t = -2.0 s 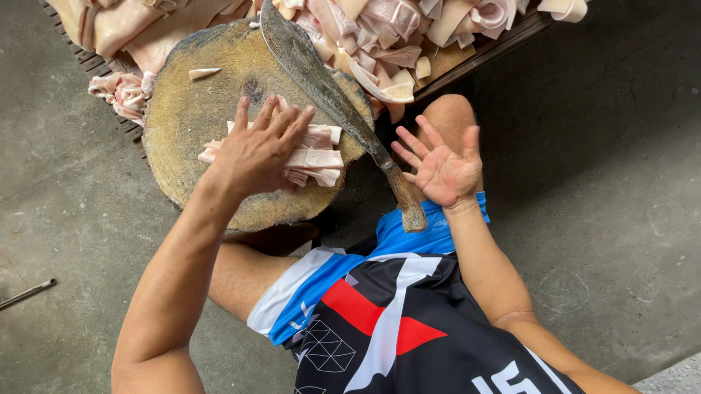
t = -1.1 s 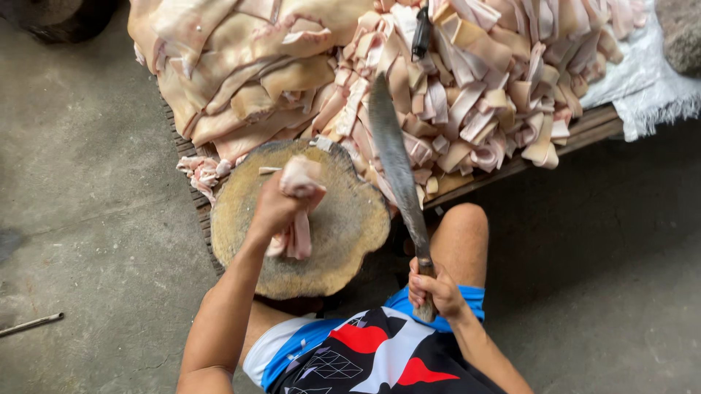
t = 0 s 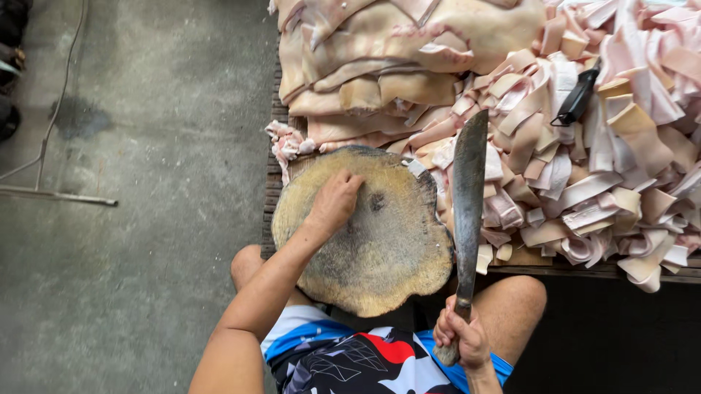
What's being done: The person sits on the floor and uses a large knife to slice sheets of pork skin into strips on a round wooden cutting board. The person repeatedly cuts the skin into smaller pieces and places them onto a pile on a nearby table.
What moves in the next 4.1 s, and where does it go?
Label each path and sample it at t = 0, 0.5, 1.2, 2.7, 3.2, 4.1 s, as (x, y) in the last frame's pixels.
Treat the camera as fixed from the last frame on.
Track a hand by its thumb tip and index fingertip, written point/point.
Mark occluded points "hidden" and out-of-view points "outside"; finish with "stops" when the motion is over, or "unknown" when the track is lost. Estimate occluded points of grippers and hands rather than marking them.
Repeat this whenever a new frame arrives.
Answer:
large machete-style knife: (467, 235) (532, 233) (536, 212) (536, 232) (395, 221) (406, 207)
small pointed pork skin scrap: (348, 175) (337, 157) hidden hidden hidden hidden
long sheet of pork skin: hidden outside outside (400, 228) (377, 217) (376, 215)
left hand: (352, 189)/(361, 176) (342, 180)/(344, 172) (355, 19)/outside (313, 236)/(320, 229) (293, 217)/(293, 210) (286, 230)/(290, 225)
right hand: (452, 313)/(451, 309) (477, 318)/(476, 313) (474, 295)/(474, 290) (498, 316)/(491, 310) (415, 289)/(430, 257) (421, 289)/(429, 261)

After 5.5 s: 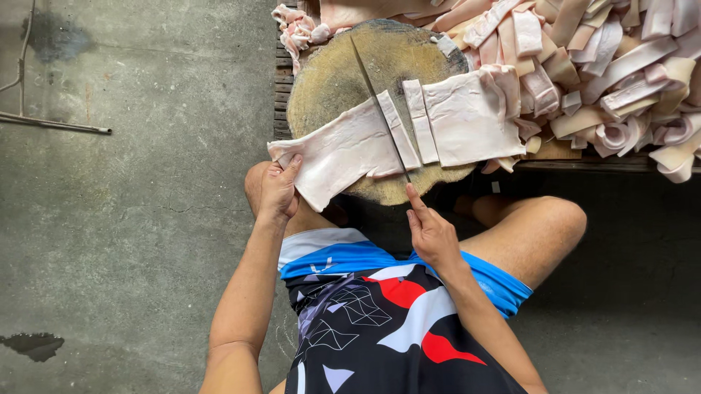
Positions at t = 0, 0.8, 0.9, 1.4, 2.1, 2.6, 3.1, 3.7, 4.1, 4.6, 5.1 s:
large machete-style knife: (388, 126) (415, 113) (433, 96) (388, 112) (410, 125) (383, 144) (381, 145) (382, 133) (527, 122) (402, 115) (412, 110)
long sheet of pork skin: (356, 142) (348, 147) (347, 141) (342, 149) (330, 156) (363, 201) (356, 198) (356, 148) (354, 145) (356, 148) (366, 151)
left hand: (298, 157)/(301, 151) (306, 154)/(308, 145) (306, 153)/(308, 145) (304, 152)/(306, 143) (305, 169)/(302, 158) (366, 236)/(366, 217) (356, 235)/(356, 219) (332, 140)/(333, 126) (321, 139)/(318, 128) (330, 133)/(329, 126) (329, 132)/(331, 131)
right hand: (411, 214)/(413, 184) (434, 210)/(441, 181) (440, 208)/(449, 177) (419, 226)/(428, 191) (428, 221)/(432, 190) (407, 245)/(410, 213) (408, 240)/(410, 210) (405, 222)/(408, 192) (454, 257)/(454, 244) (421, 220)/(428, 186) (436, 240)/(451, 206)

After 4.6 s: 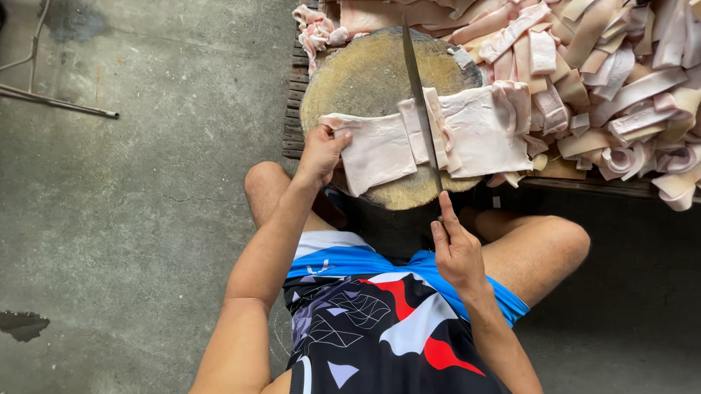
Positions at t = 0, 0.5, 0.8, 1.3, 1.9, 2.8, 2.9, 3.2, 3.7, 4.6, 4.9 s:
large machete-style knife: (424, 120) (438, 115) (404, 137) (456, 114) (490, 124) (400, 149) (401, 147) (397, 152) (389, 152) (372, 165) (369, 159)
narrow strip of pork skin: hidden hidden hidden hidden hidden (373, 140) (370, 135) (359, 130) stops
left hand: (349, 133)/(348, 125) (349, 132)/(350, 130) (350, 133)/(351, 131) (352, 134)/(352, 131) (333, 133)/(333, 115) (343, 113)/(351, 102) (340, 109)/(345, 93) (338, 115)/(331, 96) (340, 109)/(336, 111) (325, 118)/(326, 115) (323, 118)/(326, 112)
right hand: (433, 225)/(444, 193) (449, 246)/(468, 213) (421, 230)/(428, 203) (430, 247)/(445, 227) (440, 254)/(466, 233) (427, 235)/(430, 202) (429, 238)/(432, 203) (434, 247)/(434, 210) (424, 247)/(425, 211) (419, 251)/(416, 217) (412, 245)/(410, 209)

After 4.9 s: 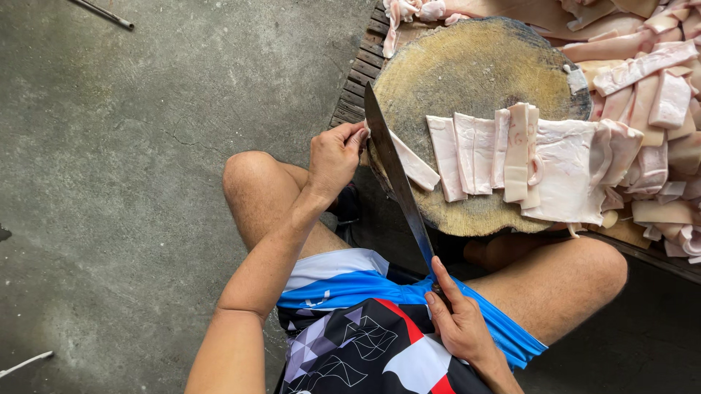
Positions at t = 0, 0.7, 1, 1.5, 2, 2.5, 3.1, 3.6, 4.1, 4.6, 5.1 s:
large machete-style knife: (402, 188) (430, 194) (416, 204) (405, 203) (400, 165) (536, 136) (622, 203) (597, 202) (685, 221) (696, 270) (659, 267)
square piece of pork skin: (572, 171) (572, 171) (572, 171) (572, 171) (572, 171) (572, 171) (572, 171) (572, 171) (572, 171) (532, 178) (683, 142)
narrow strip of pork skin: (412, 162) (437, 153) (434, 168) (439, 178) (439, 178) (439, 178) hidden hidden hidden hidden hidden
tiny pork fat trimming: hidden hidden hidden (382, 164) (384, 150) (427, 17) hidden hidden hidden hidden hidden
bunch of pork skin strips: (487, 154) (487, 154) (487, 154) (487, 154) (487, 154) (487, 154) (480, 190) (477, 187) outside hidden hidden
left hand: (364, 131)/(368, 123) (397, 142)/(389, 150) (392, 158)/(386, 158) (383, 162)/(381, 162) (381, 152)/(379, 144) (431, 19)/(442, 7) (431, 215)/(501, 191) (453, 186)/(493, 169) (694, 117)/(690, 80) (596, 169)/(610, 167) (686, 123)/(682, 122)
right hand: (429, 299)/(434, 258) (436, 314)/(448, 277) (433, 326)/(443, 287) (428, 319)/(437, 280) (419, 261)/(431, 231) (517, 251)/(547, 213) (566, 288)/(608, 265) (547, 287)/(583, 261) (598, 304)/(644, 287) (611, 326)/(655, 314) (590, 330)/(632, 311)

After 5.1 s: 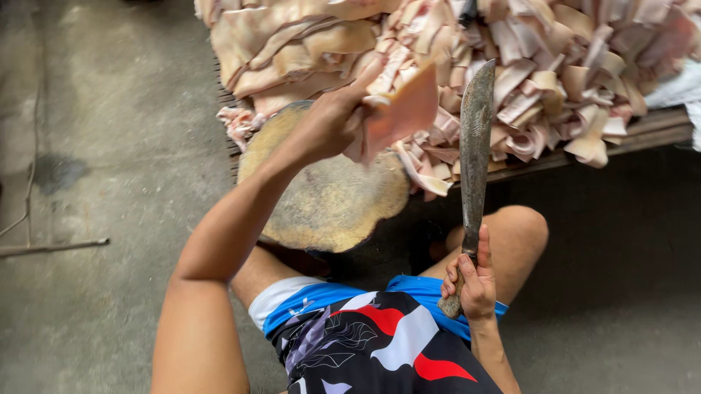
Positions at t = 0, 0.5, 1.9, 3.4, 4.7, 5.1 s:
large machete-style knife: (473, 186) (389, 187) (444, 158) (343, 164) (370, 172) (332, 170)
square piece of pork skin: (399, 112) (322, 166) (316, 191) (313, 196) (291, 198) (317, 205)
left hand: (362, 112)/(367, 110) (281, 176)/(281, 173) (276, 186)/(277, 177) (279, 188)/(279, 177) (265, 184)/(269, 175) (290, 208)/(281, 197)
right hand: (463, 259)/(484, 227) (405, 251)/(413, 216) (390, 266)/(396, 240) (378, 254)/(376, 225) (386, 236)/(394, 203) (372, 257)/(371, 227)

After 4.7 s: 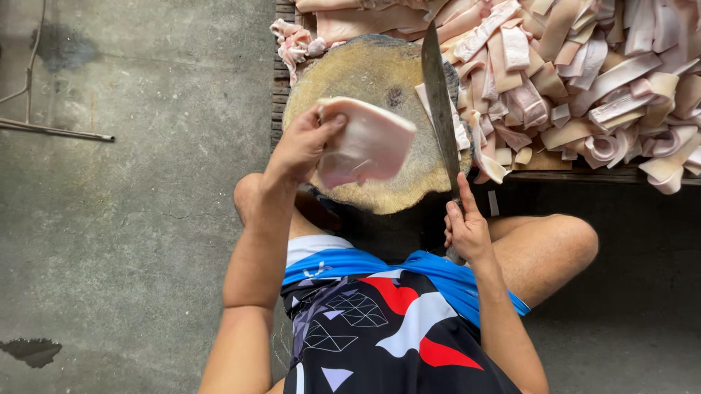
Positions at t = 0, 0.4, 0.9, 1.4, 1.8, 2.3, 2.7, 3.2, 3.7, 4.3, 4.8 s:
large machete-style knife: (446, 137) (413, 123) (457, 120) (422, 116) (385, 141) (382, 141) (413, 122) (411, 114) (395, 117) (374, 150) (505, 133)
square piece of pork skin: (365, 142) (377, 159) (373, 163) (366, 169) (366, 171) (366, 171) (375, 168) (372, 167) (364, 166) (361, 165) hidden
bunch of pork skin strips: hidden (431, 118) (431, 118) (431, 118) (431, 118) (431, 118) (431, 118) (431, 118) (431, 118) (431, 118) (452, 120)
left hand: (345, 120)/(347, 111) (349, 155)/(341, 140) (330, 168)/(336, 157) (332, 164)/(333, 150) (333, 170)/(334, 158) (332, 169)/(331, 158) (341, 156)/(342, 149) (338, 156)/(339, 154) (339, 158)/(341, 155) (350, 158)/(343, 153) (429, 137)/(432, 111)
right hand: (445, 208)/(461, 176) (429, 225)/(438, 194) (451, 253)/(464, 220) (432, 210)/(439, 180) (404, 229)/(407, 201) (413, 241)/(416, 215) (425, 214)/(432, 182) (429, 247)/(442, 212) (418, 212)/(422, 179) (396, 233)/(401, 200) (486, 228)/(476, 218)

